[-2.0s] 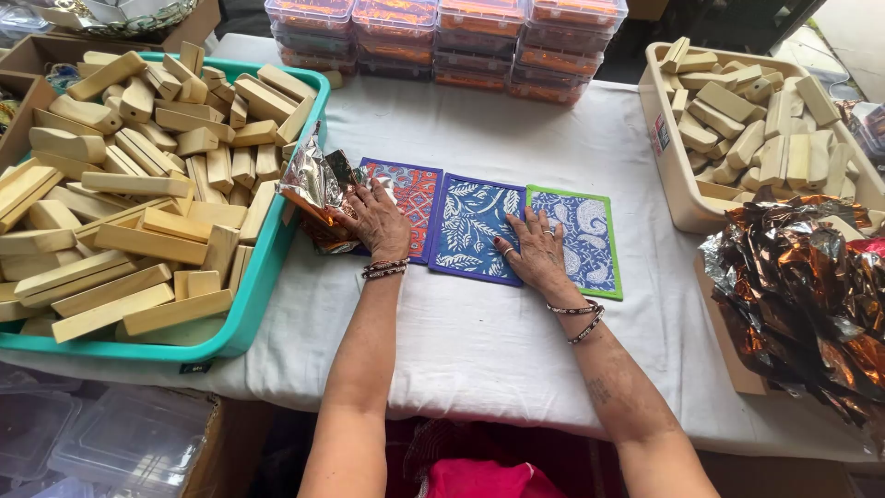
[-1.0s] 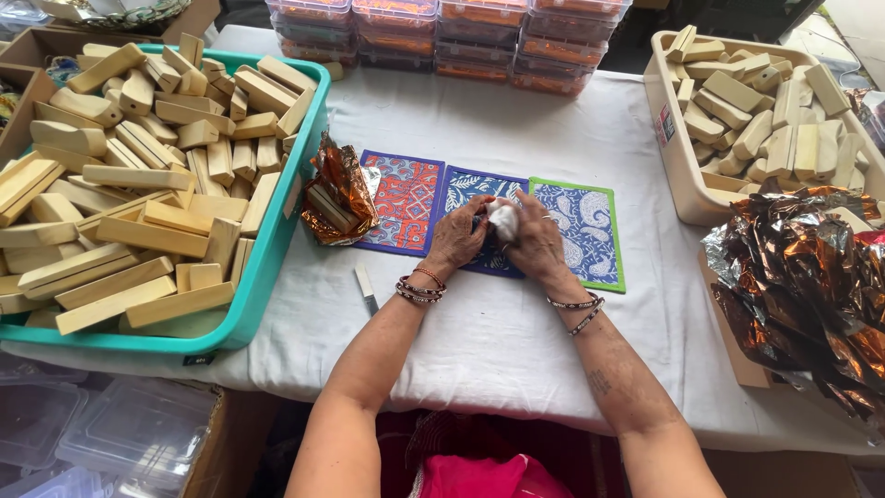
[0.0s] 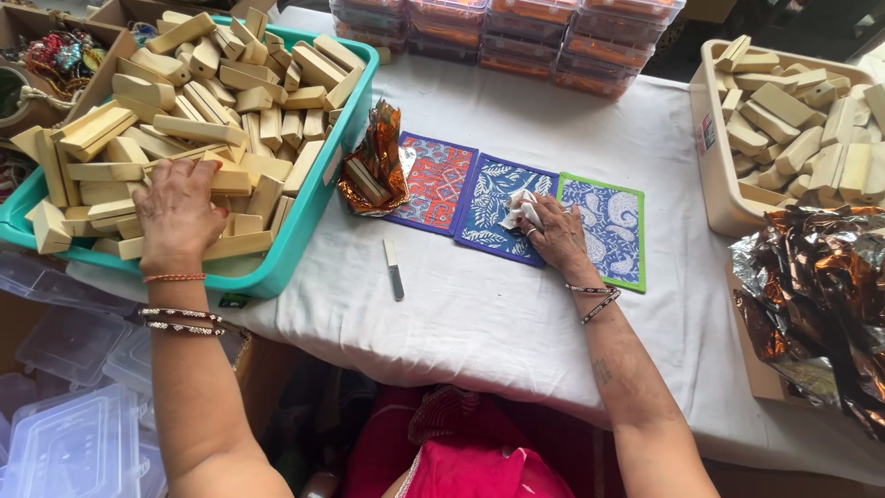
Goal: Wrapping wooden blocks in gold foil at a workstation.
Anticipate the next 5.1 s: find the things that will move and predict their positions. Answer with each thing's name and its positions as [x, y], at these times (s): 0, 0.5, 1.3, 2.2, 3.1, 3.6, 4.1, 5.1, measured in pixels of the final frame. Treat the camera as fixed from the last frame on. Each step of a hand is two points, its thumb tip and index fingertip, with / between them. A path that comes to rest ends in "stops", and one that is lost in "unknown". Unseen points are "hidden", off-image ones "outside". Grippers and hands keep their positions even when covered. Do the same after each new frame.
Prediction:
white wiping cloth: [521, 210] [524, 210] [530, 193] [579, 192] [509, 179] [571, 197] [557, 205] [504, 175]
grooved wooden block: hidden [445, 142] hidden [545, 217] [540, 221] [537, 223] [540, 236] hidden
left hand: [219, 209]/[212, 163] [437, 158]/[447, 131] [523, 201]/[541, 201] [550, 206]/[557, 220] [523, 192]/[537, 188] [537, 204]/[550, 206] [546, 211]/[551, 228] [522, 200]/[538, 204]
right hand: [518, 219]/[524, 199] [522, 220]/[527, 200] [530, 199]/[529, 183] [597, 176]/[582, 187] [528, 188]/[534, 182] [606, 181]/[587, 192] [575, 188]/[569, 188] [518, 189]/[526, 177]

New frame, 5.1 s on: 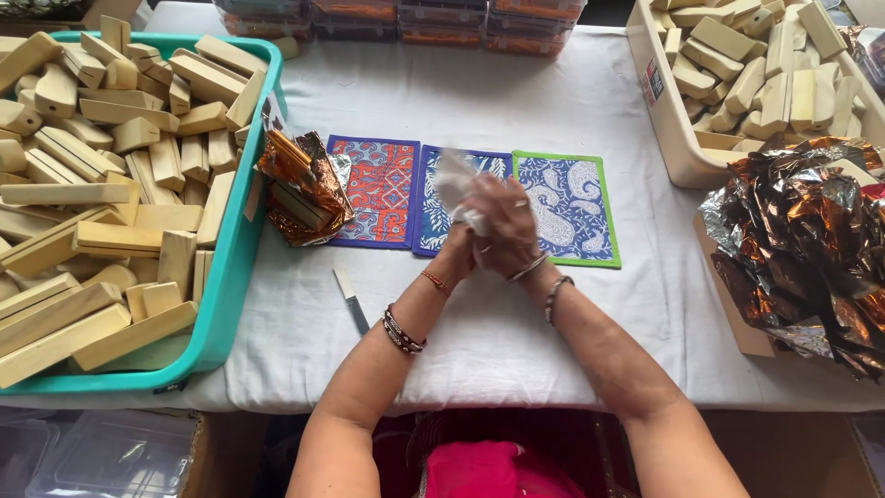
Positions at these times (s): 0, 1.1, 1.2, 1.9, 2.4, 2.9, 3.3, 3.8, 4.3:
white wiping cloth: [460, 194] [530, 190] [536, 188] [517, 193] [522, 190] [479, 208] [527, 196] [520, 203] [480, 214]
grooved wooden block: hidden [510, 236] [497, 226] [486, 219] [504, 236] [497, 224] [491, 214] hidden hidden
left hand: [481, 203]/[498, 202] [522, 210]/[530, 200] [503, 198]/[509, 198] [479, 198]/[494, 193] [511, 209]/[517, 222] [474, 196]/[497, 199] [485, 194]/[502, 193] [499, 203]/[510, 224] [469, 201]/[494, 200]
right hand: [480, 208]/[486, 191] [563, 166]/[544, 178] [567, 167]/[548, 179] [523, 183]/[525, 174] [525, 172]/[518, 179] [481, 211]/[477, 197] [543, 175]/[533, 177] [513, 188]/[514, 185] [469, 212]/[466, 205]

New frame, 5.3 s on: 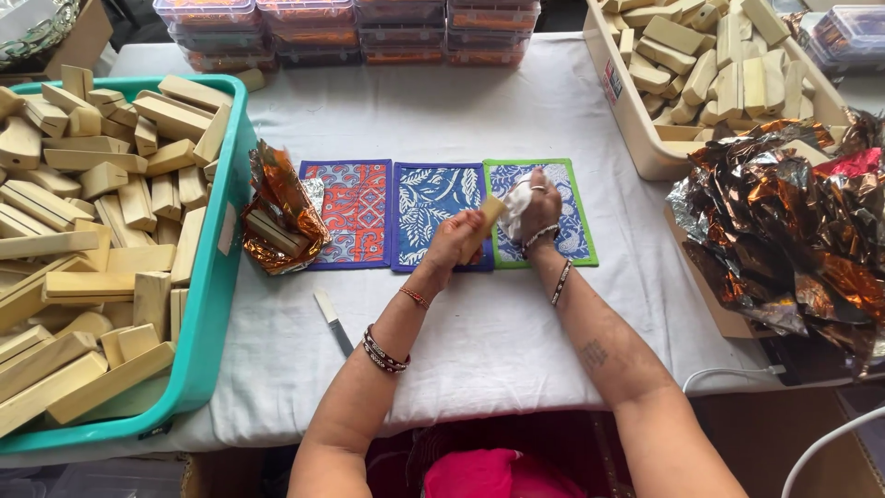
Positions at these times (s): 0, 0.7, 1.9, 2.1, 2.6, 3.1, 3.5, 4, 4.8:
white wiping cloth: [517, 203] [514, 204] [507, 207] [511, 203] [507, 204] [487, 224] stops
crinkled gold foil sheet: [283, 212] [283, 212] [283, 212] [283, 212] [283, 212] [283, 212] [283, 212] [303, 209] [309, 199]
grooved wooden block: [480, 227] [478, 229] [480, 245] [461, 225] [453, 223] [445, 221] stops
left hand: [487, 217]/[491, 225] [476, 213]/[483, 215] [480, 223]/[494, 228] [451, 199]/[462, 210] [492, 225]/[498, 223] [480, 218]/[490, 222] [416, 197]/[417, 184] [298, 232]/[267, 209] [296, 218]/[260, 202]
right hand: [534, 170]/[517, 187] [537, 171]/[518, 179] [505, 183]/[499, 188] [525, 175]/[516, 178] [516, 176]/[506, 184] [480, 203]/[481, 190] [498, 189]/[504, 196] stops

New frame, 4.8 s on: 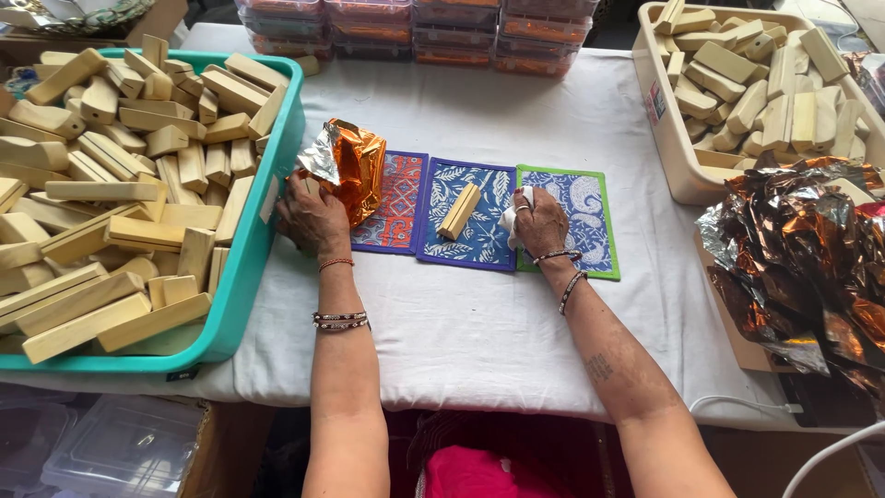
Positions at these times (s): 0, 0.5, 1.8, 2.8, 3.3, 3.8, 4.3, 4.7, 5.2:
white wiping cloth: [512, 219] [512, 217] [516, 215] [517, 216] [516, 217] [519, 216] [487, 223] [536, 205] [495, 224]
crinkled gold foil sheet: [340, 169] [343, 180] [337, 191] [346, 181] stops
grooved wooden block: [309, 204] [309, 204] [309, 204] [309, 204] [317, 195] [437, 174] hidden hidden hidden
left hand: [326, 192]/[296, 172] [371, 187]/[362, 183] [225, 239]/[198, 207] [360, 191]/[376, 174] [324, 205]/[294, 181] [423, 181]/[414, 159] [477, 210]/[495, 197] [522, 231]/[528, 224] [480, 211]/[512, 219]
right hand: [518, 192]/[522, 197] [517, 193]/[521, 198] [520, 191]/[521, 200] [523, 191]/[525, 196] [523, 190]/[525, 196] [526, 190]/[527, 197] [482, 213]/[486, 191] [548, 181]/[537, 185] [482, 209]/[487, 198]

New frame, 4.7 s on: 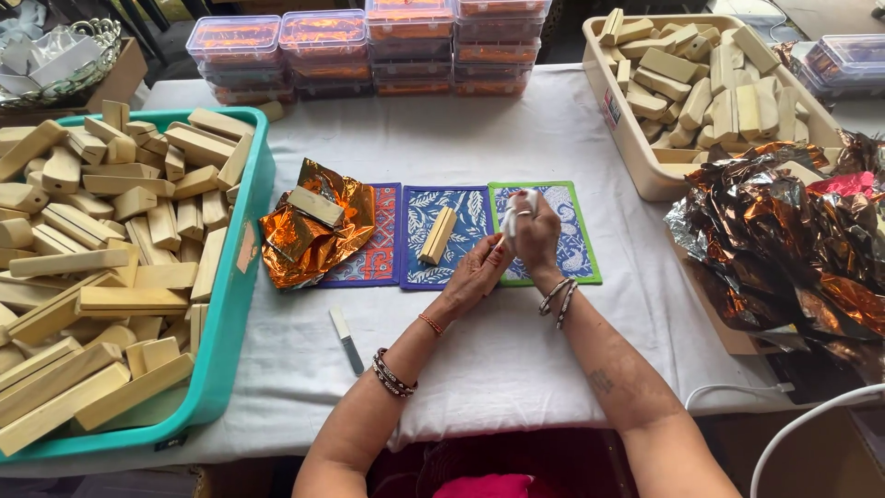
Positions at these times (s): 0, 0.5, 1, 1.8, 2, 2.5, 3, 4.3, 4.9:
white wiping cloth: [513, 221] [476, 245] [516, 223] [515, 224] [465, 261] [512, 228] [520, 224] [577, 221] [577, 221]
grooved wooden block: [438, 237] [438, 237] [438, 237] [438, 237] [438, 237] [438, 237] [438, 237] [471, 208] [459, 216]
grooved wooden block: hidden hidden [476, 246] [475, 247] [476, 248] [478, 251] [489, 247] [420, 220] [446, 223]
left hand: [503, 248]/[508, 240] [460, 233]/[492, 237] [466, 231]/[486, 242] [470, 235]/[481, 248] [458, 242]/[476, 236] [462, 233]/[484, 237] [505, 255]/[493, 247] [421, 211]/[433, 217] [461, 232]/[460, 213]
right hand: [522, 196]/[512, 202] [462, 232]/[465, 221] [535, 197]/[525, 194] [535, 202]/[519, 202] [457, 247]/[453, 239] [532, 203]/[518, 199] [530, 200]/[525, 203] [479, 226]/[484, 211] [458, 239]/[455, 231]

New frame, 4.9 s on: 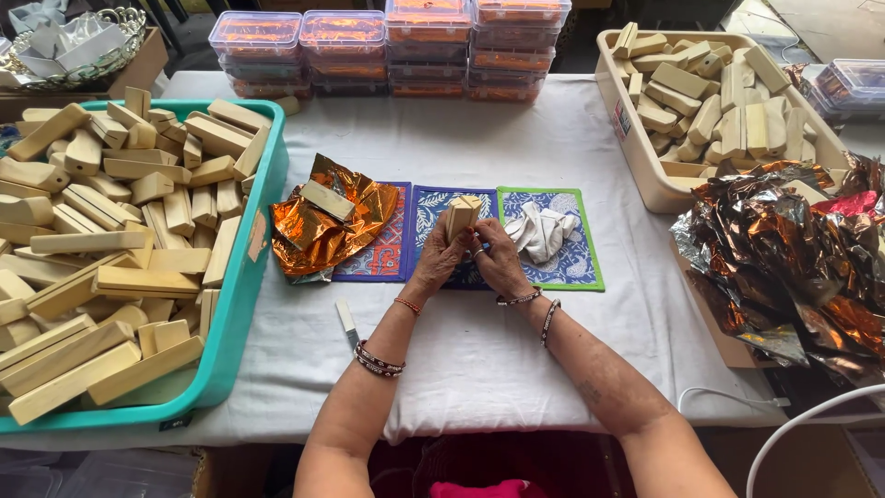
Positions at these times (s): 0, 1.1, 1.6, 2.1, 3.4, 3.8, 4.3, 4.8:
crinkled gold foil sheet: [330, 221] [330, 221] [330, 221] [330, 221] [330, 221] [330, 221] [330, 221] [321, 247]
grooved wooden block: [467, 216] [468, 241] [473, 232] stops
grooved wooden block: [455, 221] [468, 250] [473, 241] stops
flat pale wooden block: [328, 201] [328, 201] [328, 201] [328, 201] [309, 200] [319, 195] [261, 205] [195, 216]
left hand: [469, 231]/[469, 213] [472, 262]/[455, 223] [469, 256]/[460, 223] [465, 257]/[456, 223] [338, 217]/[331, 191] [330, 215]/[327, 211] [266, 174]/[232, 168] [356, 232]/[347, 225]
right hand: [466, 238]/[464, 230] [482, 256]/[470, 228] [474, 256]/[473, 219] [482, 251]/[475, 216] [477, 253]/[476, 222] stops

